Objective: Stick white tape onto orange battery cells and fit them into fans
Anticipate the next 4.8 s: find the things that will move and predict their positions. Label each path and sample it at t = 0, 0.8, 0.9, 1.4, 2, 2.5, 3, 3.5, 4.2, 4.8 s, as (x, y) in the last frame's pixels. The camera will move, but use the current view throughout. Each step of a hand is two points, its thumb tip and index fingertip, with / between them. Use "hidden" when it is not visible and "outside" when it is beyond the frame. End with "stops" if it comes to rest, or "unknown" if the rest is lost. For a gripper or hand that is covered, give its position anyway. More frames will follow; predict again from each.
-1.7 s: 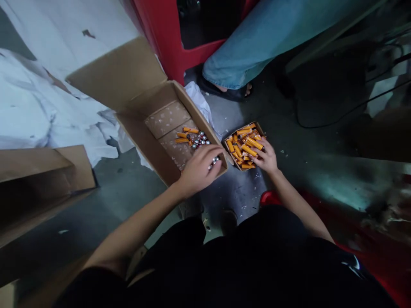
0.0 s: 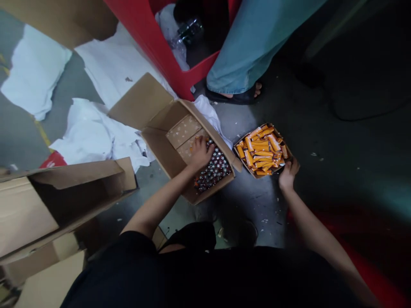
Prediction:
small cardboard tray of orange batteries: (263, 151) (262, 152) (263, 151) (262, 149) (262, 149) (262, 149) (262, 149) (264, 149) (272, 158) hidden
bunch of orange batteries: (203, 145) (201, 145) (202, 146) (199, 147) (193, 141) (200, 141) (301, 169) (273, 153) hidden hidden
left hand: (211, 143)/(207, 139) (212, 146)/(207, 142) (214, 147)/(208, 143) (213, 147)/(210, 143) (195, 137)/(193, 138) (193, 131)/(197, 128) (302, 175)/(299, 159) (268, 154)/(268, 150) (280, 144)/(263, 144) unknown
right hand: (289, 162)/(290, 157) (287, 165)/(282, 161) (287, 166)/(282, 161) (297, 162)/(296, 156) (222, 173)/(223, 178) (240, 164)/(229, 154) (314, 169)/(298, 160) (295, 159)/(294, 151) (292, 169)/(295, 161) unknown

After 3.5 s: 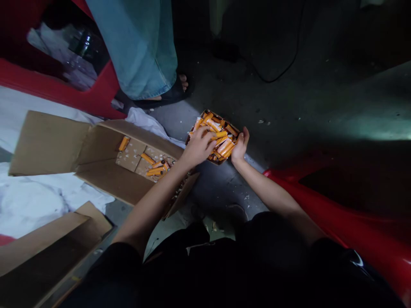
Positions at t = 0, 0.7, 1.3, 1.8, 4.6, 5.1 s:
small cardboard tray of orange batteries: (215, 137) (222, 143) hidden hidden hidden hidden
left hand: (212, 141)/(213, 137) (218, 128)/(208, 133) unknown
right hand: (241, 134)/(241, 127) (237, 146)/(242, 137) unknown

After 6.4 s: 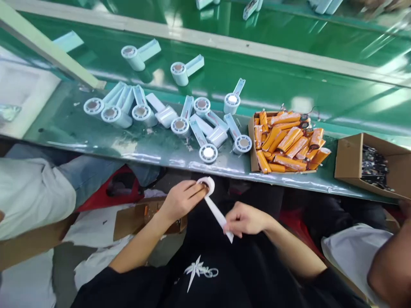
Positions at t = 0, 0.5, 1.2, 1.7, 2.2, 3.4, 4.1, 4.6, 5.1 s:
white tape roll: (205, 186) (230, 180) (242, 191) (242, 188) (166, 158) hidden (167, 157) (167, 157) (190, 161)
orange battery cell: hidden (286, 147) (267, 182) (282, 177) (329, 177) (352, 75) (364, 71) (381, 65) (381, 65)
light blue handheld fan shell: (186, 68) (186, 68) (186, 68) (186, 68) (186, 68) hidden (292, 88) (366, 60) (366, 60)
left hand: (202, 194)/(208, 193) (224, 185)/(231, 186) (244, 204)/(242, 195) (245, 196)/(250, 194) (181, 166)/(171, 158) unknown
right hand: (221, 228)/(228, 235) (273, 170)/(269, 164) (252, 192)/(250, 192) (265, 185)/(267, 179) (319, 179)/(348, 169) (326, 85)/(328, 81) (284, 106)/(281, 106) (332, 135)/(327, 128) (279, 186)/(278, 169)

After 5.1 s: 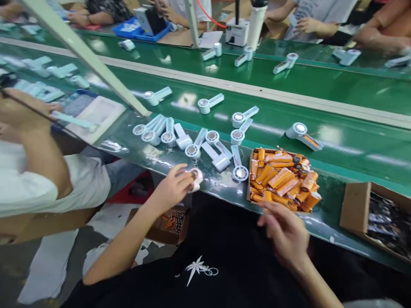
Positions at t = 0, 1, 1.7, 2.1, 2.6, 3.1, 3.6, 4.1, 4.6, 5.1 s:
white tape roll: (194, 178) (219, 173) (254, 184) (247, 179) (251, 173) (219, 188) (227, 202) (235, 213) (181, 173) hidden
orange battery cell: hidden hidden (274, 180) (265, 185) (290, 177) (298, 185) (267, 180) (248, 190) (307, 184) (388, 170)
light blue handheld fan shell: (244, 116) (244, 116) (244, 116) (244, 116) (244, 116) (244, 116) (244, 116) (244, 116) (244, 116) (291, 123)
left hand: (191, 181)/(194, 182) (214, 179)/(223, 179) (248, 190)/(258, 188) (246, 188)/(253, 185) (250, 182)/(262, 177) (215, 195)/(224, 192) (235, 212)/(234, 202) (238, 227)/(242, 228) (187, 179)/(186, 174) (289, 132)/(283, 123)
right hand: (260, 218)/(259, 202) (262, 202)/(250, 198) (267, 190)/(270, 174) (262, 191)/(263, 193) (284, 180)/(286, 168) (292, 185)/(306, 174) (261, 187)/(284, 176) (246, 192)/(262, 180) (294, 191)/(328, 180) (370, 175)/outside

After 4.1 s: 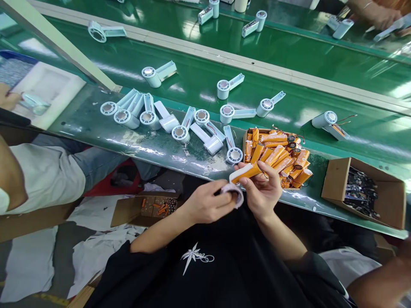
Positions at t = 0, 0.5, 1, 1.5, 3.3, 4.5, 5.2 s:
white tape roll: (232, 196) (169, 160) hidden hidden (172, 157) (231, 173) (231, 164)
orange battery cell: (247, 172) (298, 161) outside (331, 102) hidden (338, 132) (338, 132)
light blue handheld fan shell: (270, 104) (270, 104) (296, 96) (291, 114) hidden (329, 123) (329, 123)
light blue handheld fan shell: (229, 86) (229, 86) (229, 86) (229, 86) (139, 138) (136, 147) (136, 147)
left hand: (235, 209)/(239, 209) (177, 166)/(176, 160) (283, 110)/(277, 101) (276, 117)/(277, 119) (160, 148)/(156, 143) (221, 184)/(237, 180) (222, 173)/(235, 170)
right hand: (244, 174)/(262, 160) (293, 169)/(329, 156) (363, 149)/outside (310, 111)/(314, 100) unknown

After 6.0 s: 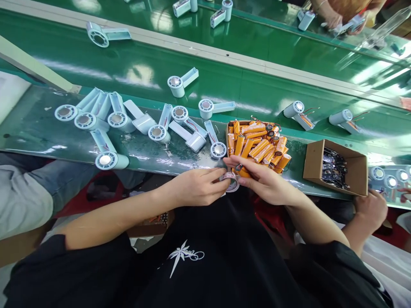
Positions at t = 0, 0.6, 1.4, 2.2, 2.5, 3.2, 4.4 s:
orange battery cell: (239, 169) (253, 164) (156, 231) (207, 190) (228, 173) (300, 114) (240, 103)
light blue handheld fan shell: (182, 82) (182, 82) (182, 82) (182, 82) (182, 82) (212, 71) (238, 87)
left hand: (224, 186)/(228, 186) (242, 197)/(237, 195) unknown
right hand: (238, 181)/(227, 157) (257, 160)/(267, 145) (157, 240)/(146, 220) unknown

